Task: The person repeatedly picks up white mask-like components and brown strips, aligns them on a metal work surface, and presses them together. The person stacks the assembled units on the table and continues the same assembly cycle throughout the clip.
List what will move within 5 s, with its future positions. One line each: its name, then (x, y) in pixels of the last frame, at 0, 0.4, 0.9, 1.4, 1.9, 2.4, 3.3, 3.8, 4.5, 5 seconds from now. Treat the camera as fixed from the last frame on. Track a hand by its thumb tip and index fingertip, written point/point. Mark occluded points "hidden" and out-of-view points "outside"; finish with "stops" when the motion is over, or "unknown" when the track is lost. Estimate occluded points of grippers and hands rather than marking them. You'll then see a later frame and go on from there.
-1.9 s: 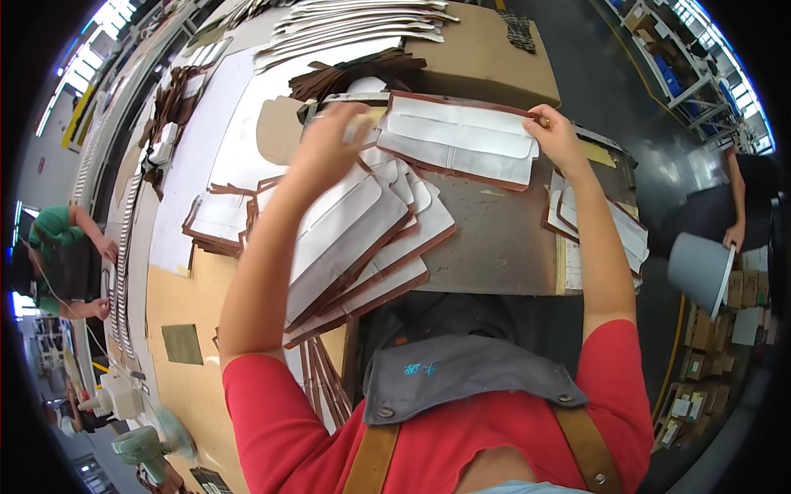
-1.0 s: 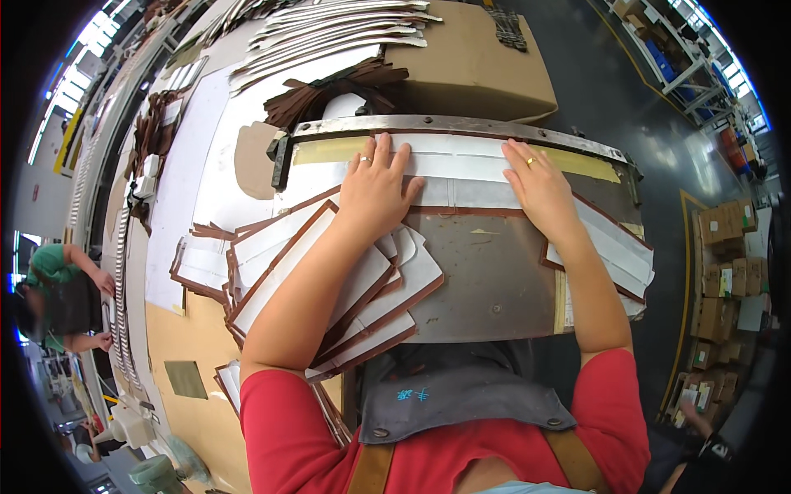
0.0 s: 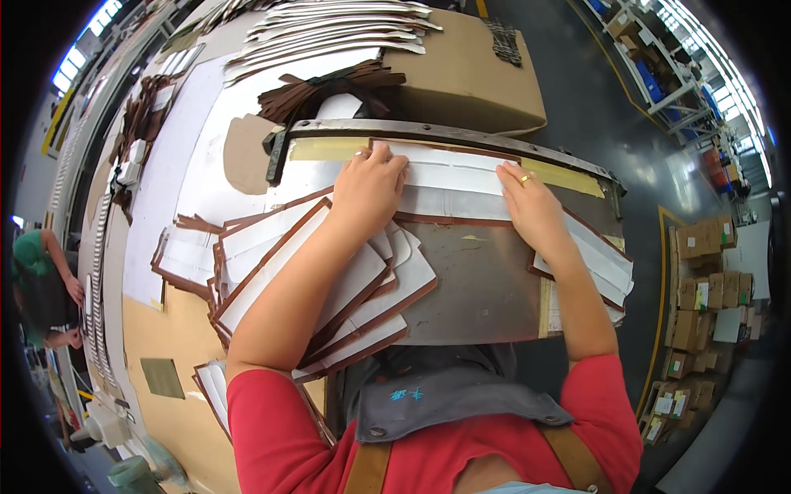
white panel with brown edging: (447, 185) (441, 189) (448, 192) (450, 193) (447, 200) (440, 203) (442, 207) stops
left hand: (404, 184)/(397, 156) (394, 175)/(385, 144) (381, 159)/(370, 130) (383, 151)/(379, 124) (439, 195)/(450, 171) (494, 221)/(507, 203) (492, 224)/(508, 207) (488, 226)/(503, 203) (442, 216)/(464, 185) (451, 210)/(466, 185)
right hand: (508, 190)/(504, 172) (413, 159)/(401, 144) (502, 174)/(500, 166) (533, 183)/(529, 172) (528, 192)/(522, 182) (527, 180)/(527, 179) (521, 188)/(526, 185) (520, 189)/(517, 176) (477, 185)/(466, 172) (493, 185)/(485, 168)

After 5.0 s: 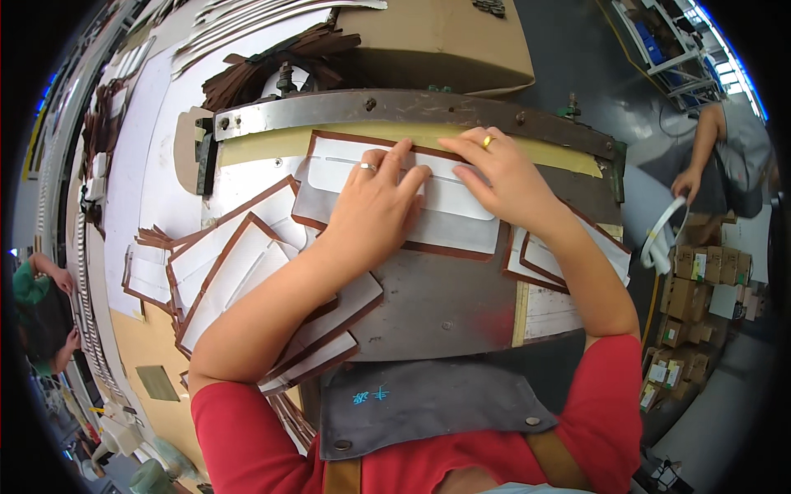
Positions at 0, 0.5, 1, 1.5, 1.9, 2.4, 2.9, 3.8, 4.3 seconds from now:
white panel with brown edging: (402, 194) (402, 194) (400, 195) (400, 195) (398, 198) (401, 195) (402, 197) (403, 196) (516, 194)
left hand: (408, 201)/(425, 169) (411, 194)/(419, 167) (461, 196)/(480, 177) (468, 199)/(494, 170) (470, 202)/(496, 173) (473, 199)/(487, 162) (468, 203)/(488, 168) (458, 172)/(470, 155) (440, 132)/(431, 121)
right hand: (459, 168)/(448, 146) (465, 168)/(451, 154) (513, 169)/(509, 161) (508, 170)/(509, 166) (505, 171)/(509, 163) (514, 181)/(504, 169) (512, 188)/(504, 174) (508, 189)/(503, 158) (622, 173)/(614, 173)

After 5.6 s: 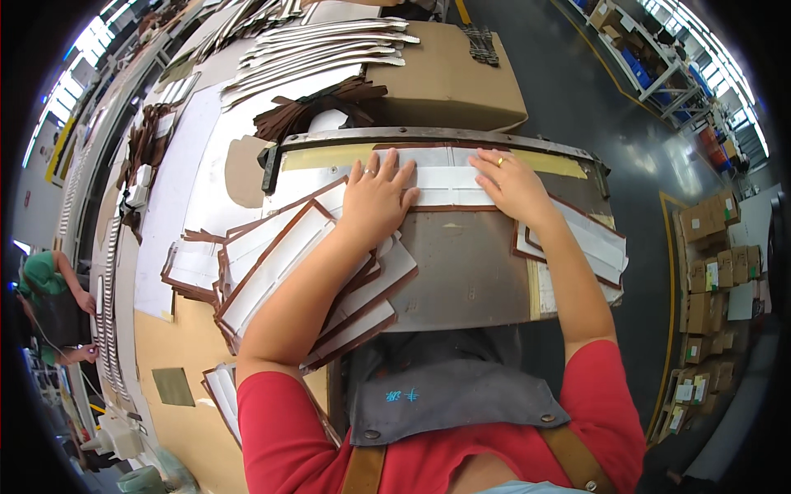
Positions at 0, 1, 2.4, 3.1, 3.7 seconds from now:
white panel with brown edging: (449, 179) (435, 182) (441, 184) (522, 196) (572, 236)
left hand: (411, 186)/(405, 157) (399, 189)/(399, 162) (403, 179)/(378, 147) (355, 143)/(339, 122) (410, 200)/(403, 175)
right hand: (480, 176)/(473, 160) (475, 184)/(466, 165) (480, 169)/(475, 159) (586, 203)/(589, 208) (627, 248)/(631, 241)

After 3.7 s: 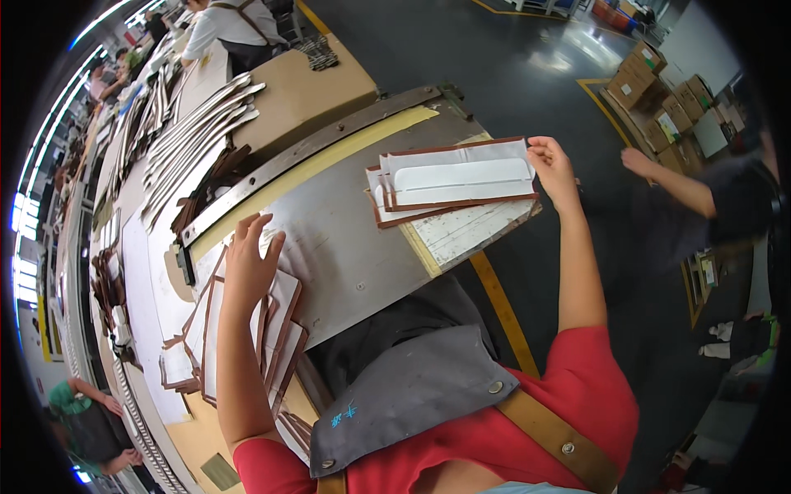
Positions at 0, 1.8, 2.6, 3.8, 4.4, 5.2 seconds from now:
white panel with brown edging: (245, 340) (229, 327) (262, 270) (294, 178) (246, 170) (278, 217)
white panel with brown edging: hidden hidden (261, 351) (207, 359) (245, 369) (242, 362)
left hand: (280, 235)/(268, 219) (292, 337)/(287, 323) (252, 344)/(228, 328) (200, 372)/(193, 368) (212, 370)/(210, 358) (259, 240)/(248, 221)
right hand: (528, 152)/(529, 142) (234, 259)/(232, 260) (289, 213)/(287, 207) (382, 141)/(379, 133) (319, 120)/(316, 115) (307, 175)/(299, 127)

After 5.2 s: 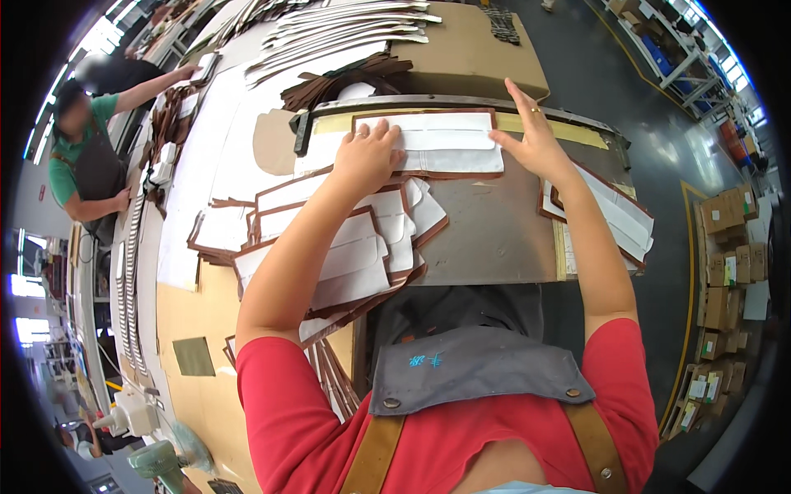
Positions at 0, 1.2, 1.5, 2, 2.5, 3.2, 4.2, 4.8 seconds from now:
white panel with brown edging: (426, 143) (424, 143) (432, 143) (436, 140) (436, 144) (435, 144) (442, 154) (445, 157)
left hand: (398, 153)/(393, 129) (395, 155)/(385, 126) (405, 154)/(397, 126) (407, 148)/(400, 120) (404, 151)/(400, 123) (401, 146)/(401, 126) (389, 143)/(393, 121) (413, 162)/(424, 143)
right hand: (493, 126)/(507, 81) (482, 141)/(482, 123) (475, 145)/(467, 125) (470, 145)/(469, 124) (482, 150)/(484, 126) (485, 150)/(484, 130) (489, 130)/(485, 123) (470, 125)/(468, 115)

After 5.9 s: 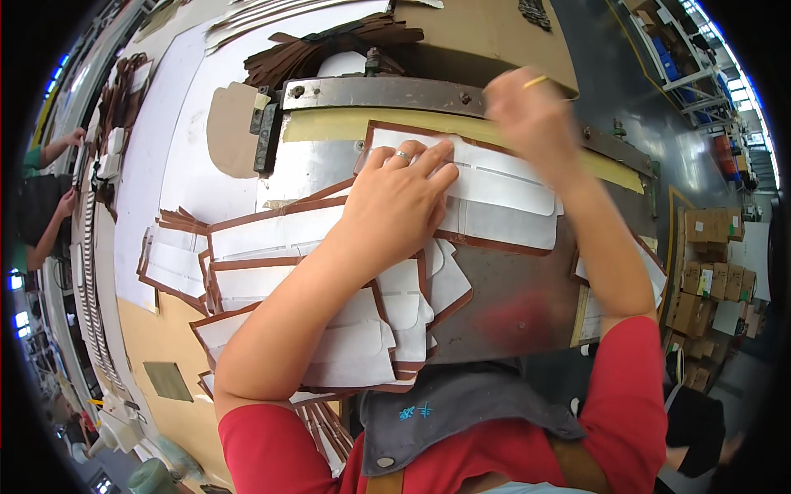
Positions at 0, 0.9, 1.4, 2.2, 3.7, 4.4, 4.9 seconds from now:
white panel with brown edging: (463, 189) (458, 192) (456, 194) (460, 193) (461, 176) (477, 180) (487, 200)
left hand: (431, 198)/(442, 173) (428, 198)/(446, 167) (436, 198)/(440, 145) (436, 184)/(443, 152) (389, 151)/(387, 105) (405, 128)/(396, 92) (425, 127)/(404, 82)
right hand: (498, 99)/(498, 94) (457, 154)/(446, 138) (472, 156)/(464, 144) (570, 150)/(564, 143) (540, 165)/(544, 160) (568, 164)/(573, 138) (439, 105)/(447, 99)

